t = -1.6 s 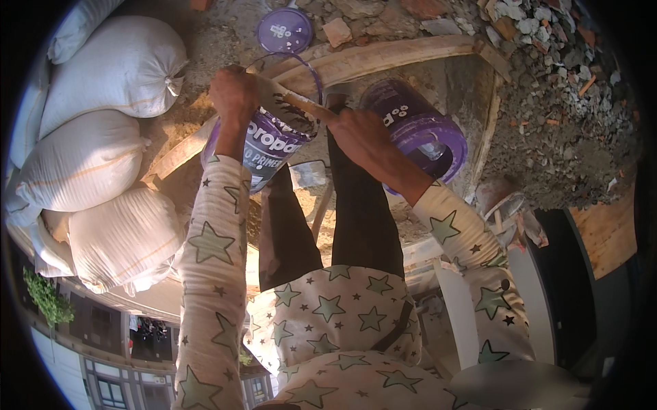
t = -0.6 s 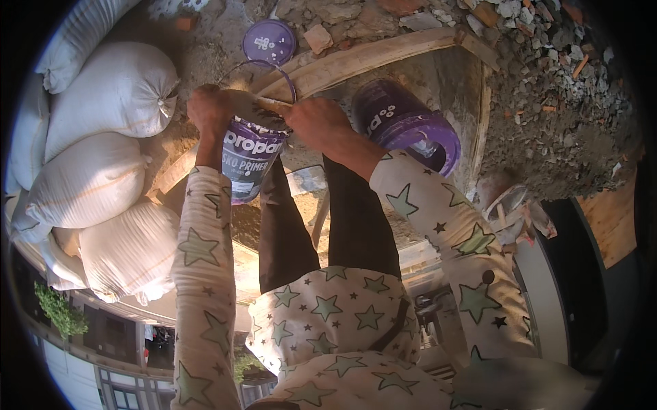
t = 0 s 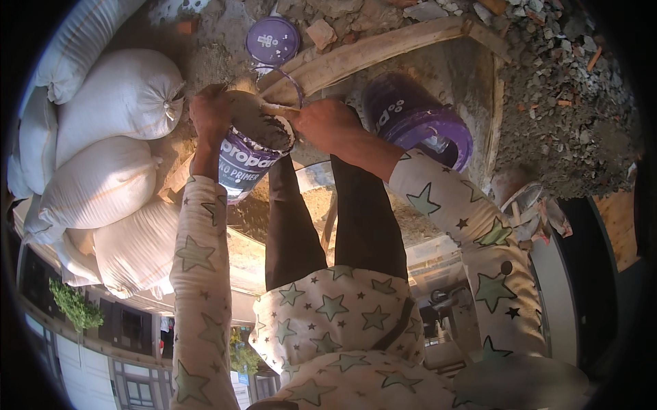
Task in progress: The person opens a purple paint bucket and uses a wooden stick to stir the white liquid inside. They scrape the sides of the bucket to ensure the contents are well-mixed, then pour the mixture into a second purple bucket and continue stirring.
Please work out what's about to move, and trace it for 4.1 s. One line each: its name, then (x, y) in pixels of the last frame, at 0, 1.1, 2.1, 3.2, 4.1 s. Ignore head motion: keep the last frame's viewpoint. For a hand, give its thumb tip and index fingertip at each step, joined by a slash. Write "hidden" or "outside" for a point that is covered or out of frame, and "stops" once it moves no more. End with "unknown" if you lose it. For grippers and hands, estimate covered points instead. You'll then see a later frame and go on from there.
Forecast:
small purple primer bucket: (248, 148) (288, 150) (237, 149) (238, 115) (258, 89)
wooden stirring stick: (275, 111) (282, 147) (268, 125) (269, 116) (303, 98)
left hand: (222, 95)/(223, 87) (270, 137)/(274, 120) (199, 129)/(202, 114) (206, 86)/(202, 85) (278, 34)/(275, 28)
right hand: (307, 125)/(305, 122) (304, 157)/(275, 144) (309, 133)/(284, 117) (312, 135)/(290, 115) (330, 118)/(326, 107)

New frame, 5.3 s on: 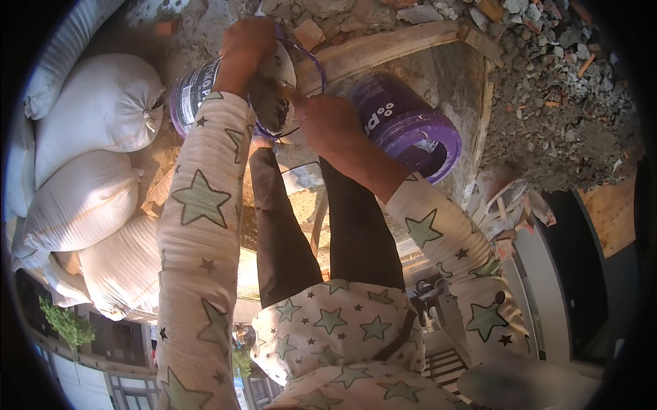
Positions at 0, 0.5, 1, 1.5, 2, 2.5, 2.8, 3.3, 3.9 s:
small purple primer bucket: (234, 90) (237, 99) (250, 108) (254, 107) (257, 102) (255, 113) (257, 114) (266, 120) (262, 115)
wooden stirring stick: (285, 92) (290, 95) (301, 117) (315, 130) (303, 117) (315, 135) (313, 137) (301, 125) (319, 131)
left hand: (265, 39)/(262, 33) (258, 69)/(259, 39) (282, 68)/(293, 51) (292, 53)/(291, 48) (291, 49)/(290, 45) (290, 54)/(285, 47) (293, 58)/(291, 49) (291, 56)/(290, 54) (288, 58)/(289, 53)
right hand: (309, 116)/(303, 104) (324, 118)/(313, 101) (337, 140)/(323, 118) (338, 157)/(329, 137) (317, 144)/(317, 137) (324, 166)/(328, 160) (318, 158)/(321, 157) (312, 148)/(314, 153) (330, 161)/(330, 161)

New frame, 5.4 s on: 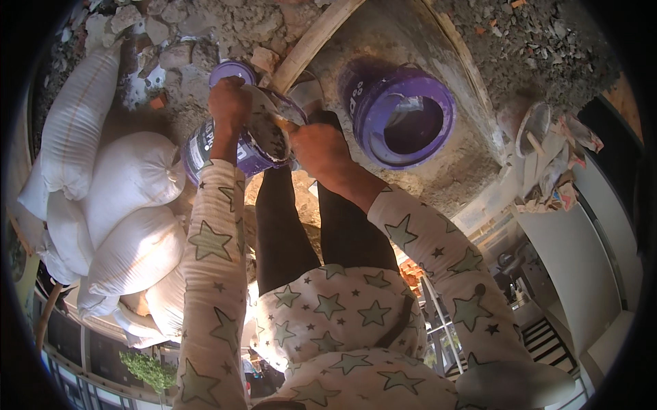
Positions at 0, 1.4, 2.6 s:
small purple primer bucket: (244, 137) (237, 140) (254, 162)
wooden stirring stick: (285, 126) (277, 131) (296, 148)
left hand: (240, 92)/(243, 79) (239, 89)/(241, 80) (268, 105)/(263, 105)
right hand: (301, 142)/(304, 145) (298, 144)/(297, 139) (307, 155)/(309, 151)

